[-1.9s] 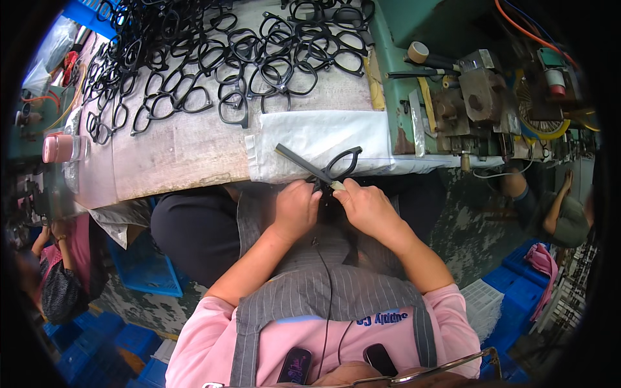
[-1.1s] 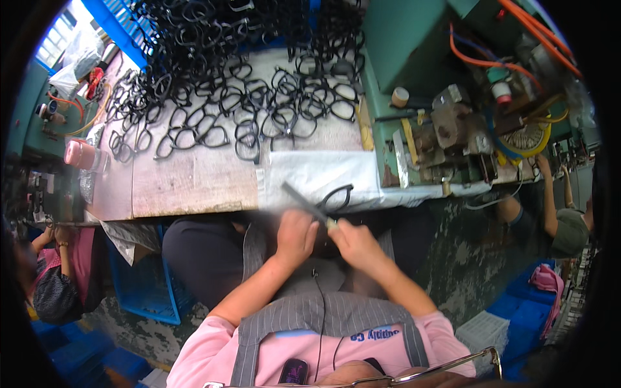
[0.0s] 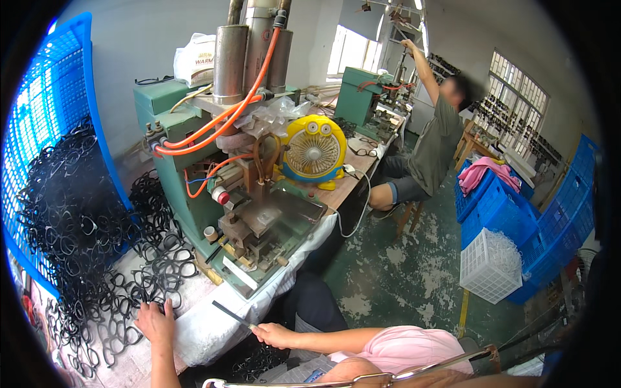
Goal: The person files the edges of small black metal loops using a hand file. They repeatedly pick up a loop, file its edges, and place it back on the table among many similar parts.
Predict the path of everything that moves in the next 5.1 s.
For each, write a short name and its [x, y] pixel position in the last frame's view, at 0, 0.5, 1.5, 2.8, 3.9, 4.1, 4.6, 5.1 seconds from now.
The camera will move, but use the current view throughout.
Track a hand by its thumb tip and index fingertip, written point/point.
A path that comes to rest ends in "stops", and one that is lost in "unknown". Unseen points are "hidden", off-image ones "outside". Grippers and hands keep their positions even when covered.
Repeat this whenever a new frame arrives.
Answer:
flat hand file: [238, 317] [242, 315] [241, 341] [231, 340] [223, 338] [230, 343] [222, 339] [224, 342]
black eyeglass frame: hidden [137, 324] [232, 333] stops
left hand: [164, 306]/[158, 312] [138, 331]/[147, 334] [235, 347]/[236, 352] [242, 349]/[235, 346] stops
right hand: [250, 325]/[261, 340] [259, 328]/[267, 339] [265, 346]/[274, 343] [255, 347]/[266, 345] [249, 345]/[261, 345] stops

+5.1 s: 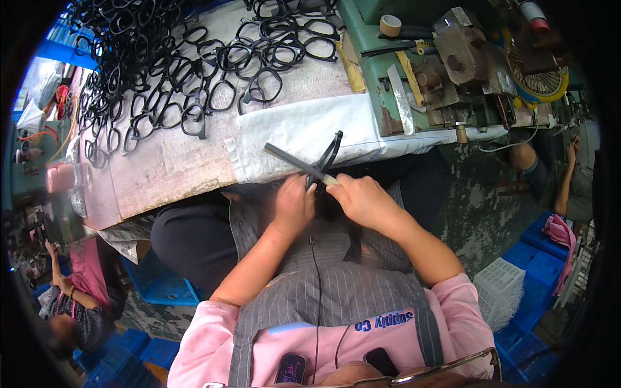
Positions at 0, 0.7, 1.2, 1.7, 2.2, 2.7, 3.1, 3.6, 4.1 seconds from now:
flat hand file: [302, 165] [301, 165] [309, 171] [301, 155] [355, 139] [324, 151] [331, 170] [298, 160] [308, 173]
black eyeglass frame: [321, 166] [320, 165] [322, 165] [324, 162] [319, 166] [307, 151] [319, 158] [321, 165] [322, 167]
left hand: [315, 184]/[312, 177] [313, 183]/[310, 175] [316, 183]/[314, 173] [317, 183]/[316, 175] [295, 184]/[284, 175] [305, 181]/[314, 181] [316, 186]/[317, 189] stops
right hand: [330, 190]/[342, 193] [333, 188]/[344, 193] [329, 193]/[341, 198] [328, 186]/[342, 190] [348, 179]/[355, 176] [332, 190]/[328, 183] [352, 200]/[358, 198] [328, 187]/[343, 188] [331, 191]/[346, 194]

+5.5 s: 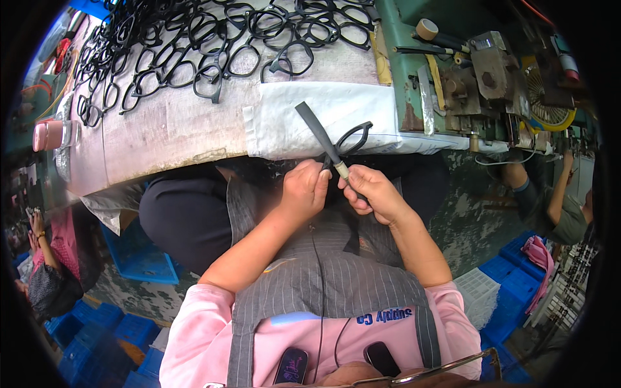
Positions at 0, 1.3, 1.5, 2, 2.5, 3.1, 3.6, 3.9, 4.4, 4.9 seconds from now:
flat hand file: [323, 140] [320, 150] [314, 136] [320, 156] [316, 139] [314, 138] [358, 140] [370, 134] [362, 132] [343, 152]
black eyeglass frame: [293, 54] [293, 54] [293, 54] [293, 54] [293, 54] [293, 54] [293, 54] [286, 48] [290, 81] [333, 140]
left hand: [326, 171]/[325, 174] [326, 169]/[325, 174] [327, 170]/[325, 175] [326, 169]/[326, 174] [327, 170]/[325, 175] [324, 169]/[322, 171] [315, 140]/[314, 129] [309, 70]/[303, 55] [282, 113]/[283, 120] [318, 167]/[319, 168]
right hand: [348, 171]/[343, 185] [344, 181]/[351, 180] [344, 179]/[352, 178] [345, 183]/[352, 183] [346, 182]/[354, 183] [344, 176]/[351, 177] [369, 183]/[366, 178] [376, 174]/[364, 183] [365, 168]/[356, 176] [360, 186]/[359, 181]

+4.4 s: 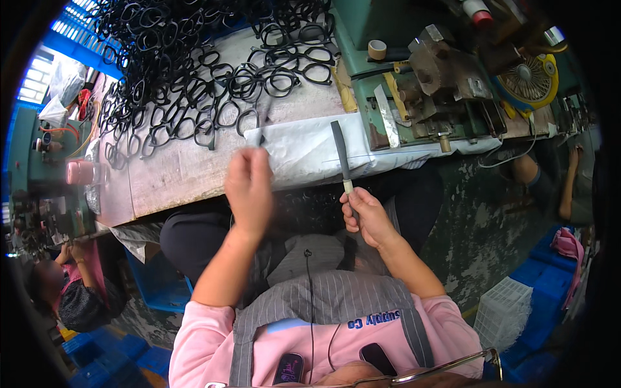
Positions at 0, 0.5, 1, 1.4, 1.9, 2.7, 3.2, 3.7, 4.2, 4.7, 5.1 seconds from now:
flat hand file: [343, 158] [325, 179] [295, 172] [291, 168] [301, 187] [293, 171] [304, 185] [298, 175] [303, 186] [293, 171] [296, 178]
black eyeglass frame: [262, 126] [311, 169] [310, 175] stops
left hand: [262, 152]/[266, 158] [304, 195]/[308, 196] [305, 193]/[306, 199] [306, 194]/[307, 199] [304, 195]/[306, 200] [309, 196]/[308, 201] [309, 197]/[310, 195] [309, 198]/[309, 198] [309, 197]/[309, 199] [309, 196]/[308, 199] [305, 194]/[305, 198]
right hand: [350, 191]/[343, 200] [343, 207]/[344, 202] [323, 201]/[335, 202] [320, 198]/[334, 200] [326, 208]/[338, 210] [321, 201]/[334, 203] [325, 210]/[338, 211] [325, 208]/[338, 210] [325, 206]/[337, 209] [320, 199]/[333, 201] [324, 205]/[338, 207]

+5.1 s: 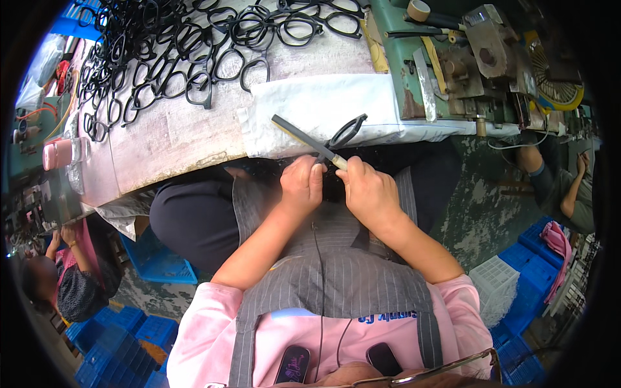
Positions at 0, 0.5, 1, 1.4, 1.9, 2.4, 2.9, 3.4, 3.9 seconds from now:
flat hand file: [310, 142] [314, 151] [297, 136] [301, 136] [315, 144] [322, 111] [352, 121] [360, 132] [331, 154]
left hand: [320, 162]/[319, 166] [320, 160]/[320, 168] [318, 160]/[319, 163] [319, 161]/[318, 167] [321, 160]/[321, 166] [320, 160]/[318, 162] [334, 167]/[334, 160] [328, 163]/[328, 172] [337, 165]/[331, 170]
right hand: [341, 176]/[357, 178] [340, 172]/[354, 175] [339, 169]/[352, 172] [338, 166]/[352, 166] [341, 173]/[355, 174] [354, 156]/[365, 141] [346, 164]/[340, 171] [366, 169]/[362, 167] [356, 181]/[370, 181]

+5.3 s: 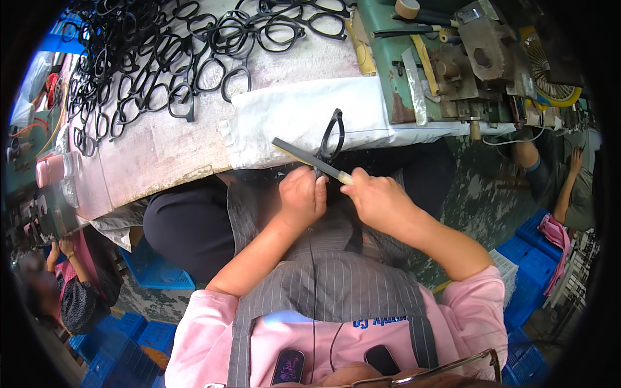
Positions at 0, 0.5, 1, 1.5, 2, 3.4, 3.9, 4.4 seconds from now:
flat hand file: [312, 161] [298, 151] [302, 153] [305, 157] [296, 152] [304, 156] [303, 152] [309, 163]

